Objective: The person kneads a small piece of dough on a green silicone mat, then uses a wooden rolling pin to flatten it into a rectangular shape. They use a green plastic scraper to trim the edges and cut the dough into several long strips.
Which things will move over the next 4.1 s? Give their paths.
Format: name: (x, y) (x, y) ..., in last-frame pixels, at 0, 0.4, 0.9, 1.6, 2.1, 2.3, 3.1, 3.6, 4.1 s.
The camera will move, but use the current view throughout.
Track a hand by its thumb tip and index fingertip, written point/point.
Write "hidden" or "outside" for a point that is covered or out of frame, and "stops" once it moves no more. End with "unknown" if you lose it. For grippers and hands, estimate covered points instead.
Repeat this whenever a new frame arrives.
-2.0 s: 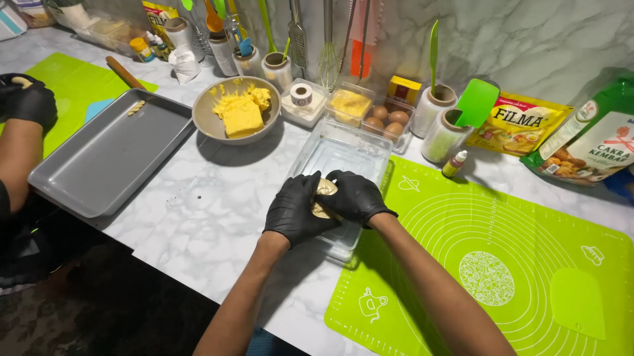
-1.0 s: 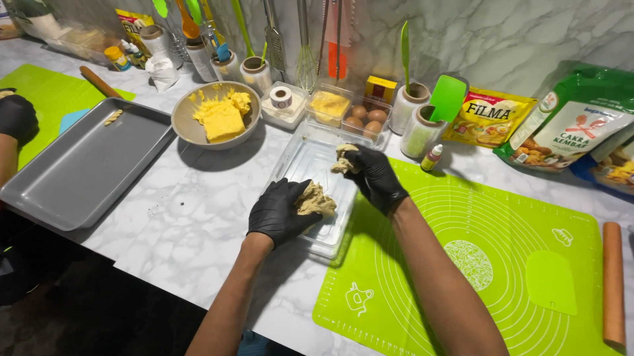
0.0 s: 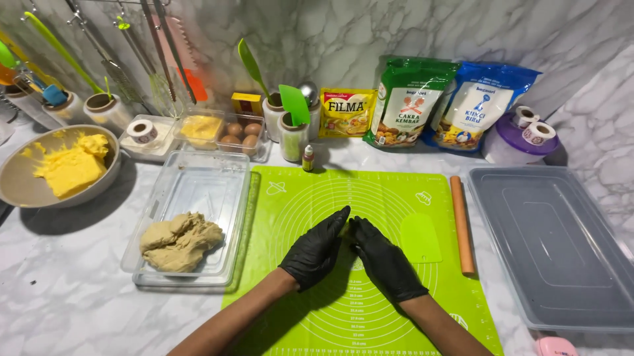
small dough piece: (348, 227) (355, 233) (341, 243) (354, 245) hidden hidden hidden hidden hidden
green plastic scraper: (421, 237) (421, 237) (421, 237) (421, 237) (421, 237) (421, 237) (419, 233) (460, 228) (502, 222)
left hand: (337, 239)/(348, 211) (349, 243)/(345, 220) (338, 240)/(336, 207) (355, 250)/(356, 233) (360, 282)/(358, 232) (362, 287)/(360, 235) (370, 284)/(366, 237) (366, 282)/(366, 238) (367, 279)/(366, 237)
right hand: (358, 249)/(352, 224) (352, 239)/(349, 223) (335, 250)/(335, 231) (415, 214)/(416, 215) (367, 256)/(351, 246) (371, 257)/(363, 247) (405, 254)/(415, 226) (458, 217)/(454, 184) (474, 229)/(501, 213)

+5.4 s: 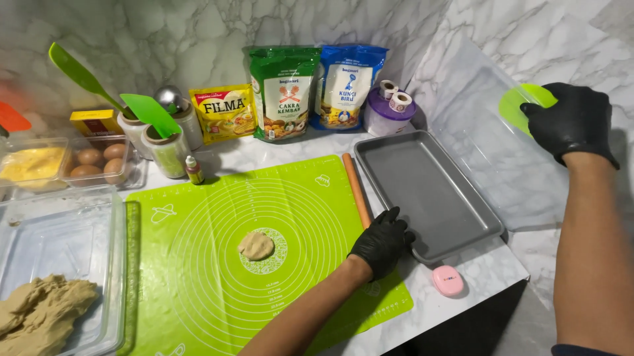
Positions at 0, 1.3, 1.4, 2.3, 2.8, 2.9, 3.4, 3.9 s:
green plastic scraper: (525, 107) (424, 157) (397, 182) (316, 209) (298, 213) stops
translucent plastic tray lid: (505, 138) (449, 119) stops
left hand: (407, 240)/(409, 240) (396, 241)/(394, 209) (378, 248)/(388, 206) (274, 258)/(272, 226) (266, 269)/(261, 228) (264, 270)/(258, 229) (259, 261)/(259, 240) (264, 245)/(255, 226)
right hand: (524, 105)/(540, 93) (438, 151)/(437, 144) (411, 169)/(412, 168) (330, 189)/(340, 175) (292, 235)/(284, 211) (269, 269)/(259, 240) (322, 211)/(328, 191) (252, 268)/(253, 227)

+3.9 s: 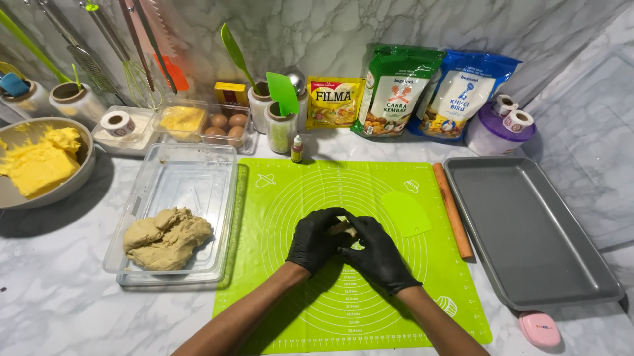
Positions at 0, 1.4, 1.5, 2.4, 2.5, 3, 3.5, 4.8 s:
wooden rolling pin: (452, 210) (452, 210) (450, 201) (396, 205) (396, 201) (431, 180) (410, 187) (382, 205)
left hand: (351, 234)/(346, 214) (382, 287)/(363, 236) (384, 284)/(362, 231) (377, 282)/(382, 244) (387, 273)/(380, 230) (427, 326)/(434, 289) (422, 294)/(397, 236) (356, 233)/(355, 203)
right hand: (336, 251)/(344, 214) (423, 228)/(440, 216) (426, 228)/(442, 211) (389, 219)/(389, 209) (390, 210)/(388, 204) (415, 191)/(411, 184) (396, 199)/(398, 190) (380, 215)/(378, 225)

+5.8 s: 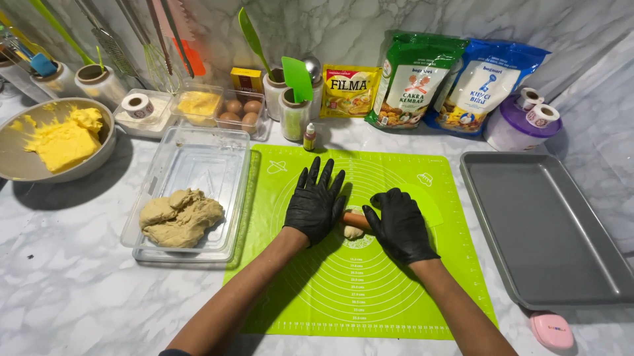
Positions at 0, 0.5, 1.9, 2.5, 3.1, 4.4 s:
wooden rolling pin: (354, 220) (353, 214) (353, 227) (356, 205) (353, 235) (351, 208)
left hand: (343, 197)/(343, 174) (348, 196)/(339, 177) (351, 222)/(338, 184) (353, 180)/(353, 159) (346, 246)/(344, 208) (342, 181)/(334, 155)
right hand: (363, 210)/(375, 201) (362, 197)/(366, 174) (363, 219)/(370, 192) (359, 175)/(373, 156) (365, 232)/(371, 206) (356, 179)/(366, 155)

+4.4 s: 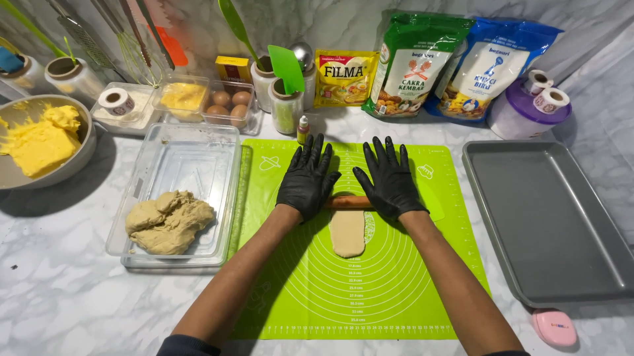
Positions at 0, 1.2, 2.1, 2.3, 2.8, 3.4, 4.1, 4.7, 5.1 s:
wooden rolling pin: (349, 203) (353, 220) (356, 248) (355, 253) (344, 208) (342, 215) (337, 253) (357, 208) (358, 217)
left hand: (339, 175)/(330, 147) (349, 209)/(342, 171) (342, 281)/(337, 226) (336, 288)/(332, 236) (331, 185)/(315, 151) (328, 207)/(324, 174) (311, 280)/(311, 232) (354, 193)/(350, 152) (349, 209)/(343, 174)
right hand: (354, 173)/(364, 147) (365, 194)/(394, 176) (377, 256)/(380, 221) (370, 270)/(375, 233) (353, 175)/(369, 152) (354, 194)/(368, 170) (342, 283)/(366, 242) (376, 178)/(407, 164) (372, 195)/(389, 172)

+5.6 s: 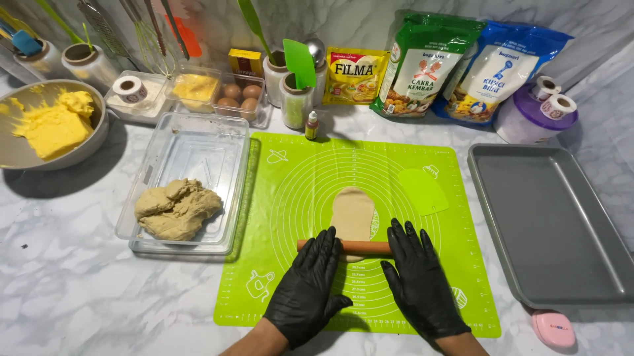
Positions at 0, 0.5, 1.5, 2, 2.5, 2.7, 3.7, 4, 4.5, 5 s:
wooden rolling pin: (357, 247) (350, 222) (345, 228) (344, 212) (348, 211) (348, 211) (342, 215) (343, 235) (350, 257) (346, 225)
left hand: (352, 300)/(338, 243) (343, 242)/(326, 200) (327, 203)/(305, 168) (327, 173)/(307, 140) (345, 272)/(345, 239) (347, 279)/(349, 247) (329, 195)/(327, 162) (333, 241)/(329, 203) (335, 300)/(333, 241) (337, 213)/(331, 175)
right hand: (383, 265)/(387, 228) (369, 209)/(374, 181) (351, 196)/(362, 160) (354, 165)/(363, 137) (367, 252)/(361, 238) (360, 253)/(358, 238) (354, 189)/(363, 159) (358, 225)/(364, 196) (358, 271)/(368, 230) (358, 208)/(368, 176)

